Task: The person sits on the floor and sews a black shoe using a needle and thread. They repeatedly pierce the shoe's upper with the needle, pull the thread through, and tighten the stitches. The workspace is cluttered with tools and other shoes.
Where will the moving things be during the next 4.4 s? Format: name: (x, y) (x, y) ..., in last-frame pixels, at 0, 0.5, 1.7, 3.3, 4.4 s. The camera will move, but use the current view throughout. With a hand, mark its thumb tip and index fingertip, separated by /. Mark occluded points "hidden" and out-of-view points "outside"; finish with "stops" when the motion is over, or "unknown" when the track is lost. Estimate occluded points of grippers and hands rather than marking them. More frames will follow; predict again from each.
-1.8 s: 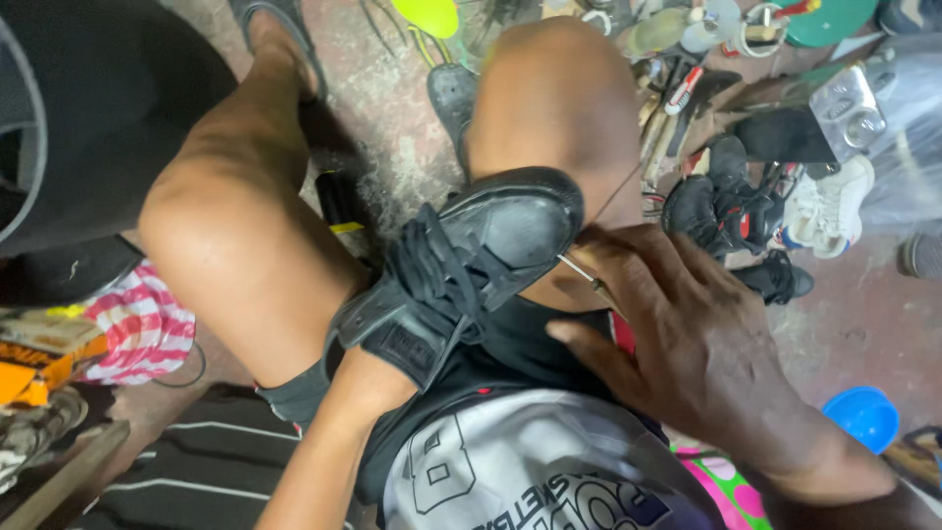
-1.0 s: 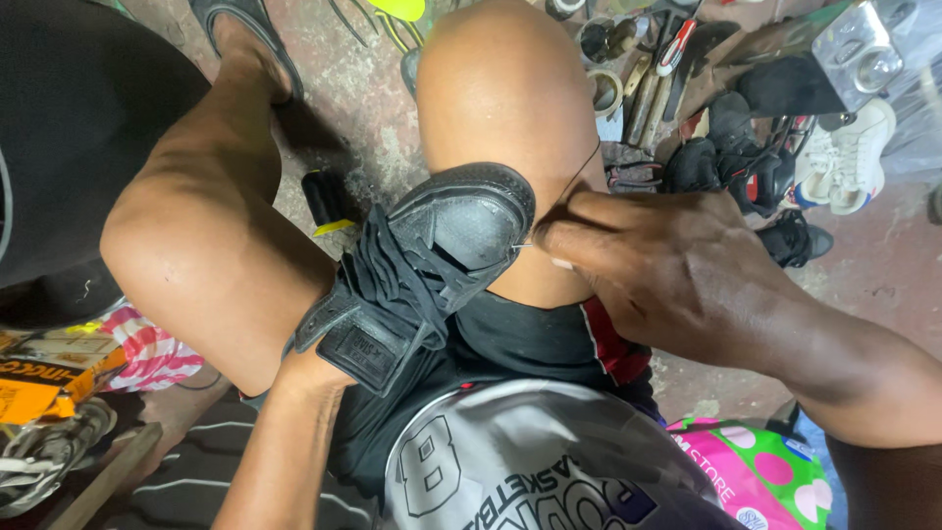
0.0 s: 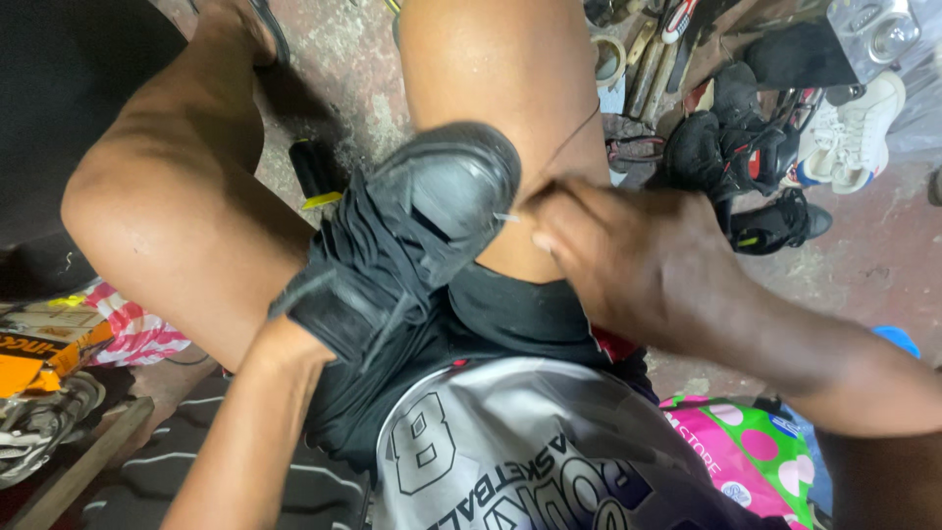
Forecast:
wooden-handled sewing awl: (521, 218) (518, 218) (648, 221) hidden (661, 218)
black thread: (567, 144) (567, 144) (539, 206) (596, 212) (561, 282)
left hand: (387, 269)/(388, 219) (395, 266)/(398, 218) (457, 326)/(423, 296) (554, 287)/(537, 159) (186, 413)/(162, 388)
right hand: (552, 235)/(538, 213) (518, 229)/(538, 222) (580, 219)/(667, 223) (806, 122)/(822, 101) (685, 206)/(652, 149)

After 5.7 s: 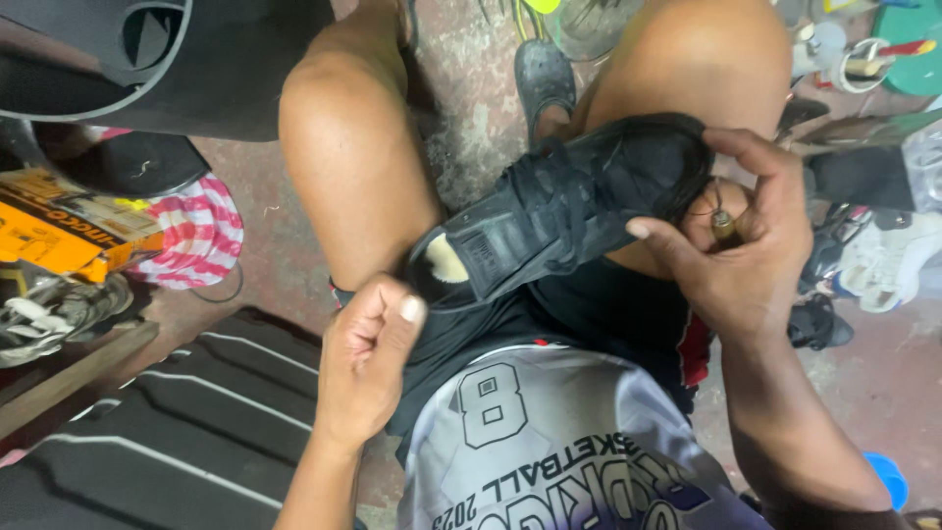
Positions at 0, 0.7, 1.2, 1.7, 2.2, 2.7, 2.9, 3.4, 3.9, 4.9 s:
black sneaker: (562, 209) (550, 214) (540, 211) (518, 216) (530, 217) (524, 225) (535, 220) (543, 223) (546, 229) (541, 224)
wooden-handled sewing awl: (721, 221) (700, 218) (693, 239) (665, 272) (763, 230) (673, 230) (693, 234) (852, 218) (686, 223) (682, 211)
black thread: (698, 206) (685, 194) (654, 221) (628, 243) hidden hidden hidden (697, 173) stops
left hand: (416, 303)/(403, 337) (347, 313)/(349, 303) (454, 261)/(449, 255) (450, 263)/(445, 253) (463, 280)/(455, 265) (440, 311)/(448, 276) (436, 326)/(473, 252) (405, 158)/(547, 173) (411, 158)/(564, 181) (449, 212)/(508, 206)
right hand: (632, 220)/(713, 147) (622, 222)/(696, 142) (626, 270)/(723, 136) (611, 269)/(652, 241) (729, 220)/(715, 230) (636, 201)/(648, 211) (656, 202)/(664, 208) (937, 162)/(859, 147) (707, 247)/(698, 216) (715, 247)/(693, 204)

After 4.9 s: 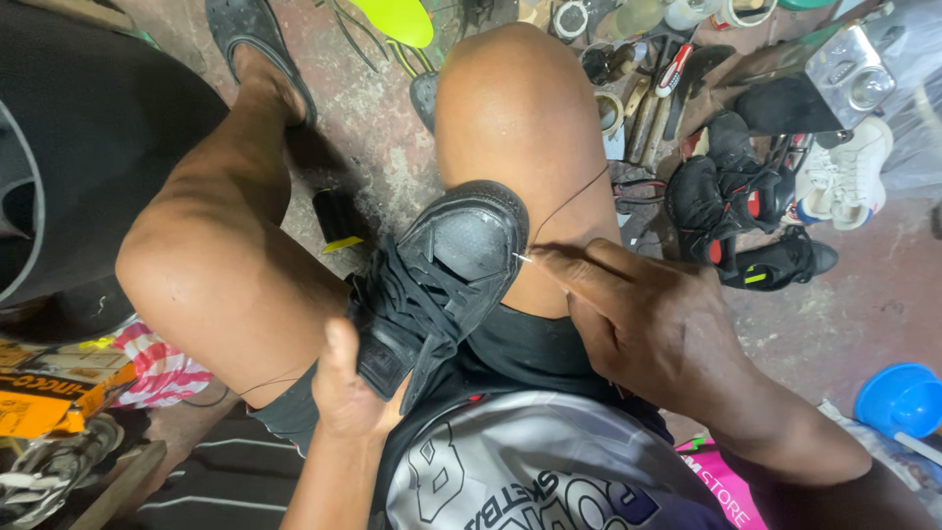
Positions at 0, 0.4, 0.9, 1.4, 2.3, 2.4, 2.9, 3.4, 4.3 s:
black sneaker: (439, 287) (431, 285) (428, 294) (419, 299) (417, 293) (409, 298) (429, 307) (404, 311) (437, 299)
wooden-handled sewing awl: (539, 262) (525, 261) (511, 270) (497, 265) (489, 259) (482, 263) (615, 315) stops
black thread: (568, 200) (568, 200) (568, 200) (568, 200) (568, 200) (568, 200) (558, 241) (540, 253) (575, 215)
left hand: (331, 315)/(410, 273) (375, 344)/(409, 272) (428, 351)/(419, 370) (426, 356)/(408, 377) (419, 343)/(441, 300) (405, 344)/(434, 297) (327, 462)/(361, 442) (369, 446)/(375, 409) (417, 357)/(423, 329)
right hand: (580, 288)/(546, 253) (564, 306)/(530, 259) (551, 314)/(523, 283) (531, 303)/(509, 276) (511, 265)/(518, 263) (503, 269)/(517, 267) (376, 413)/(399, 385) (412, 369)/(428, 365) (427, 405)/(433, 355)

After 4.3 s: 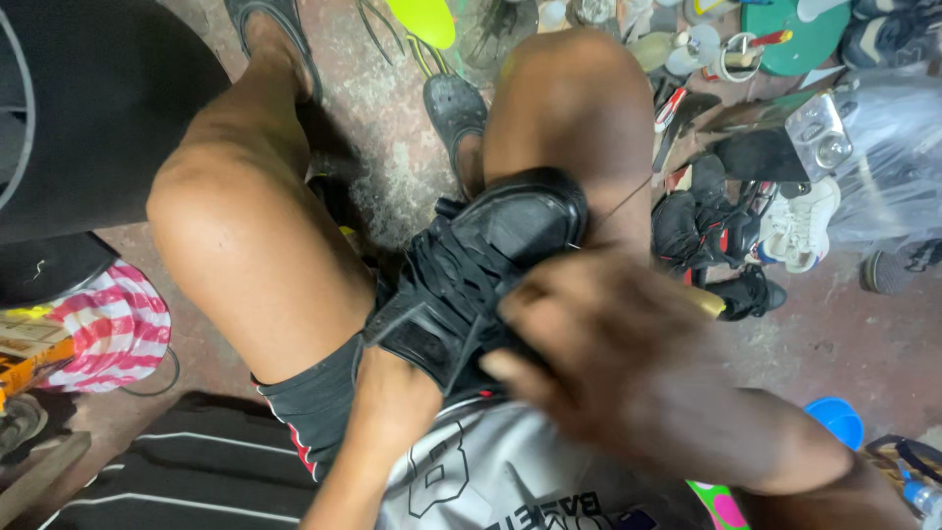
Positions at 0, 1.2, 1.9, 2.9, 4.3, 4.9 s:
black sneaker: (471, 277) (452, 285) (453, 279) (449, 282) (493, 223) (460, 258)
wooden-handled sewing awl: (701, 300) (567, 232) (565, 231) (570, 247) (618, 280) (688, 263)
black thread: (621, 203) (626, 172) hidden (620, 192) (632, 206) (618, 252)
left hand: (446, 334)/(452, 307) (451, 307)/(451, 281) (453, 299)/(453, 274) (445, 331)/(445, 298) (591, 245)/(596, 227) (582, 289)/(623, 185)
right hand: (498, 363)/(515, 309) (642, 230)/(611, 226) (633, 223)/(600, 225) (575, 259)/(598, 246) (599, 300)/(632, 242) (627, 288)/(626, 260)

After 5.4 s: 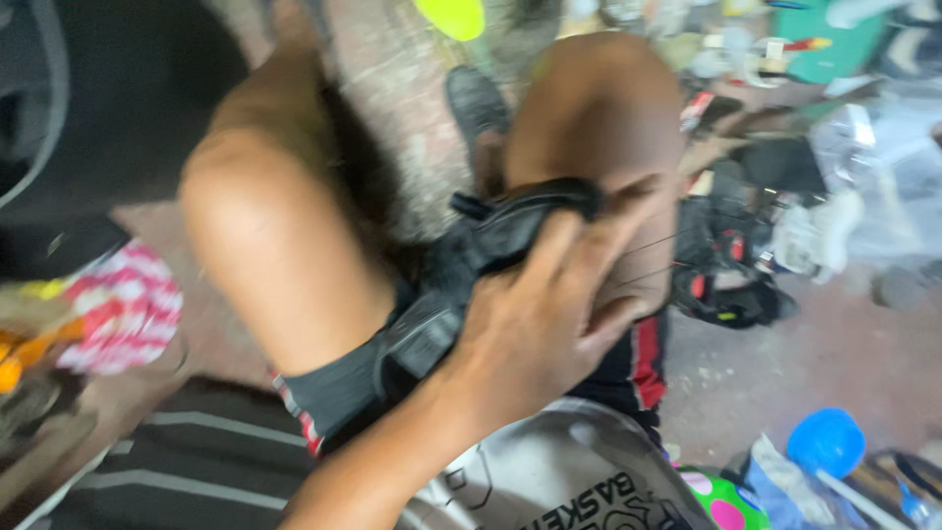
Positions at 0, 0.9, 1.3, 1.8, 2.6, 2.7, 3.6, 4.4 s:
black sneaker: (471, 265) (549, 243) (501, 283) (506, 291) (495, 277) (480, 282) (474, 279) (485, 291)
wooden-handled sewing awl: (695, 283) (642, 278) (684, 259) (658, 254) (645, 255) (638, 263) (680, 264) (665, 262)
black thread: (648, 262) (587, 249) (615, 233) (644, 217) (595, 250) (589, 255) (634, 184) (649, 194)
left hand: (649, 312)/(643, 196) (533, 297)/(554, 203) (389, 396)/(358, 369) (221, 441)/(225, 479) (406, 350)/(405, 354) (403, 350)/(394, 367) (432, 362)/(429, 340) (432, 408)/(429, 351)
right hand: (826, 231)/(833, 207) (641, 271)/(638, 218) (611, 296)/(659, 201) (581, 273)/(630, 202) (569, 286)/(621, 183) (578, 315)/(626, 184) (624, 268)/(634, 268) (614, 249)/(620, 255)

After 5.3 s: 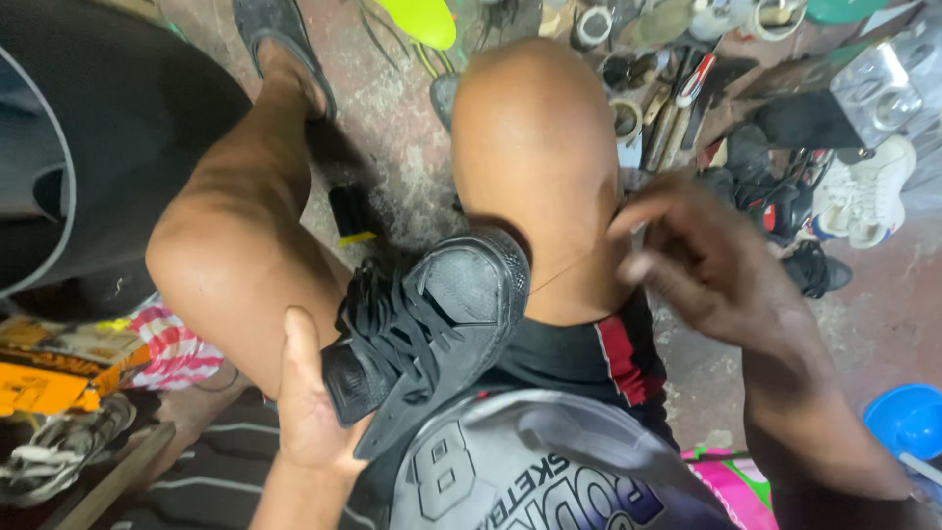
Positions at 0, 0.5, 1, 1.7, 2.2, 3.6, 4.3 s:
black sneaker: (430, 336) (444, 312) (443, 318) (426, 319) (410, 314) (394, 315) (413, 319)
wooden-handled sewing awl: (639, 238) (569, 273) (545, 291) (529, 286) (507, 283) (489, 274) (573, 322)
black thread: (567, 269) (585, 246) stops
left hand: (297, 305)/(416, 285) (329, 261)/(435, 260) (327, 266)/(431, 263) (386, 344)/(418, 274) (413, 352)/(445, 298) (414, 350)/(435, 300) (325, 357)/(408, 334)
right hand: (630, 258)/(627, 246) (589, 292)/(570, 268) (569, 304)/(547, 279) (566, 318)/(538, 281) (541, 330)/(504, 291) (499, 286)/(512, 281) (364, 473)/(406, 398)

